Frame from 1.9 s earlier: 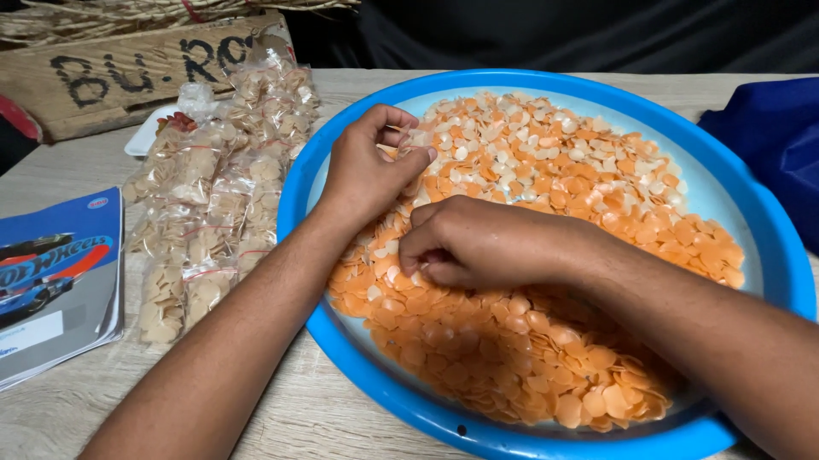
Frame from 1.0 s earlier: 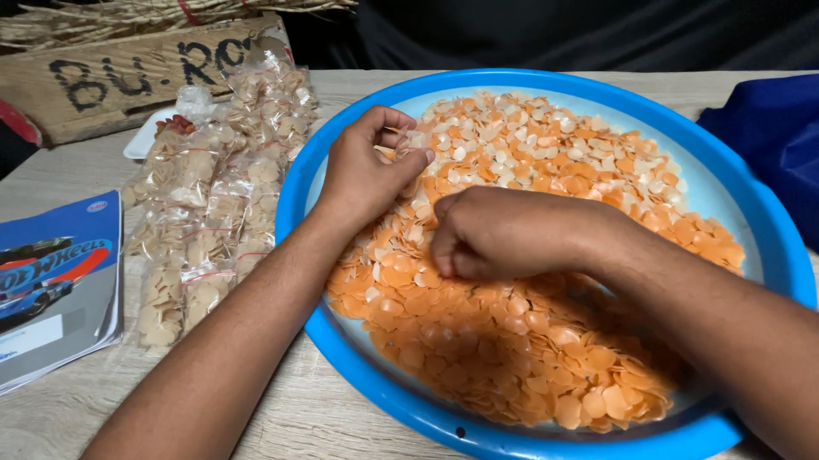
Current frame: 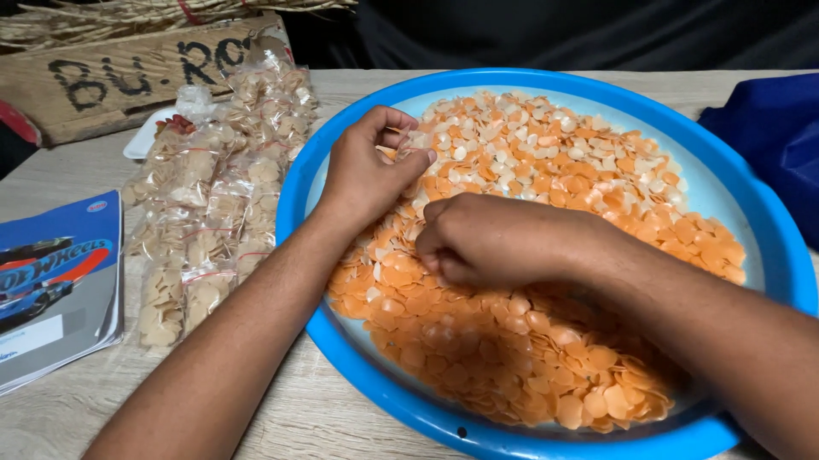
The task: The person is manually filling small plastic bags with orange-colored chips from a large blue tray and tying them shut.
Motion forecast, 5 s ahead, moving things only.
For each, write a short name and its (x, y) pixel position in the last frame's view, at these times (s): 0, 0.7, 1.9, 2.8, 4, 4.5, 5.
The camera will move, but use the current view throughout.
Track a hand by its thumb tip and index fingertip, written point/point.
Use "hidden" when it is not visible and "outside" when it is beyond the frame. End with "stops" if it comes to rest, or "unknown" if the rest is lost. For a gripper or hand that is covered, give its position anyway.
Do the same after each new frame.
small clear plastic bag of pale chips: (407, 155) (409, 156) (448, 180) (429, 159) (433, 165) stops
left hand: (419, 157)/(412, 126) (424, 160)/(417, 130) (469, 184)/(460, 151) (439, 166)/(435, 129) (442, 173)/(438, 136) stops
right hand: (439, 264)/(450, 279) (450, 271)/(456, 286) (462, 140)/(442, 136) (506, 209)/(516, 214) (542, 230)/(547, 239) (496, 218)/(492, 208) (500, 193)/(499, 200)

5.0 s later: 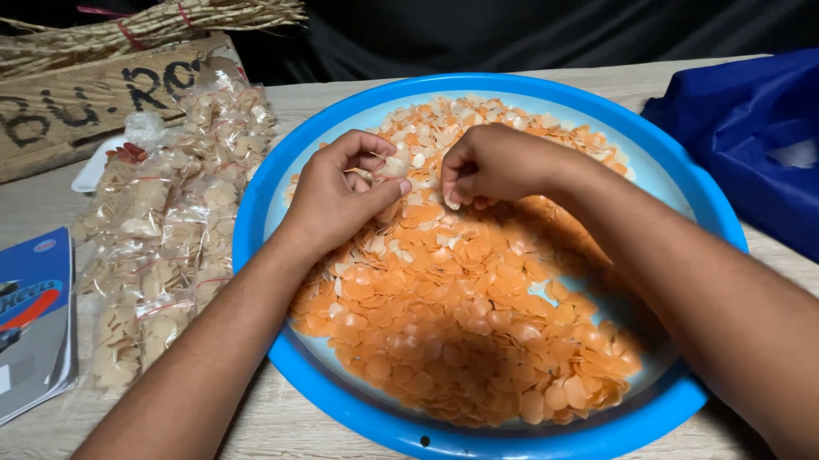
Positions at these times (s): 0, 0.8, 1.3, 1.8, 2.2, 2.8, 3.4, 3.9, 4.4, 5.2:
left hand: (395, 185)/(392, 149) (420, 200)/(407, 165) (396, 183)/(391, 145) (387, 174)/(381, 140) (381, 172)/(375, 139) (387, 175)/(381, 142) stops
right hand: (454, 196)/(455, 204) (429, 146)/(404, 148) (443, 156)/(433, 167) (433, 228)/(427, 230) (468, 150)/(452, 156) (485, 241)/(496, 226) (509, 242)/(520, 227) (485, 218)/(490, 221) (499, 207)/(493, 209) (477, 226)/(486, 224)

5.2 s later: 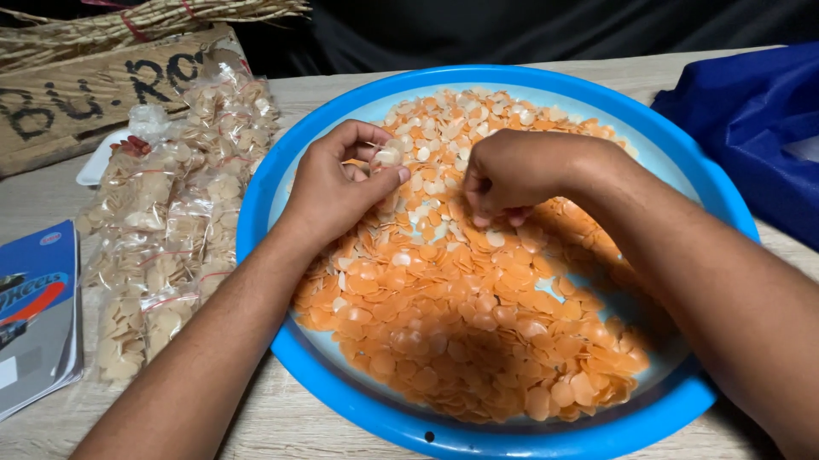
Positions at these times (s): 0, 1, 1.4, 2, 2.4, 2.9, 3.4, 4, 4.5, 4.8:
right hand: (481, 221)/(490, 219) (495, 229)/(501, 231) (467, 230)/(457, 238) (461, 232)/(460, 237) (450, 243)/(458, 246) (452, 248)/(452, 250) (449, 226)/(445, 230) (451, 246)/(440, 245) (436, 257)/(440, 259) (439, 186)/(437, 200)

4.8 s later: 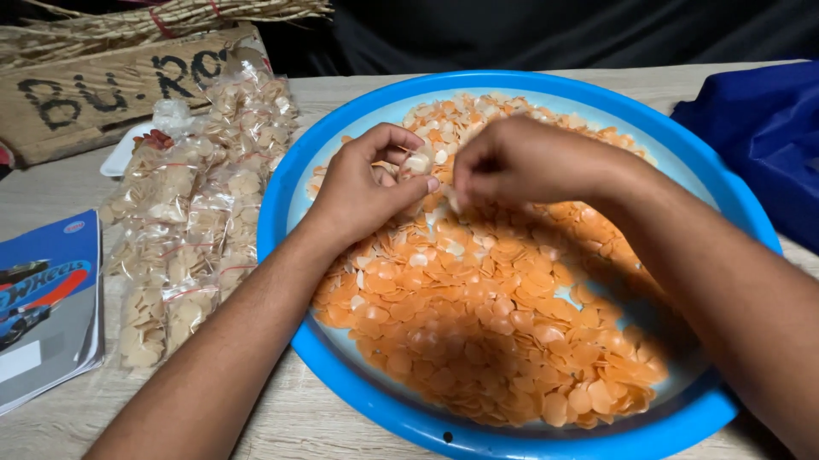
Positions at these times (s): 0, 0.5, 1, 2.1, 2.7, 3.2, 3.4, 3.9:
small clear plastic bag of pale chips: (413, 172) (429, 186) (426, 183) (426, 185) (430, 193) (428, 186) (431, 190) (426, 194)
left hand: (428, 182)/(422, 145) (448, 196)/(440, 158) (439, 197)/(435, 151) (430, 202)/(434, 159) (441, 216)/(441, 167) (442, 204)/(438, 165) (433, 208)/(436, 163) (430, 204)/(436, 163)
right hand: (462, 187)/(460, 201) (445, 148)/(441, 135) (444, 153)/(440, 153) (461, 150)/(441, 158) (440, 182)/(438, 179) (466, 123)/(448, 131) (447, 169)/(441, 172) (433, 179)/(429, 173)

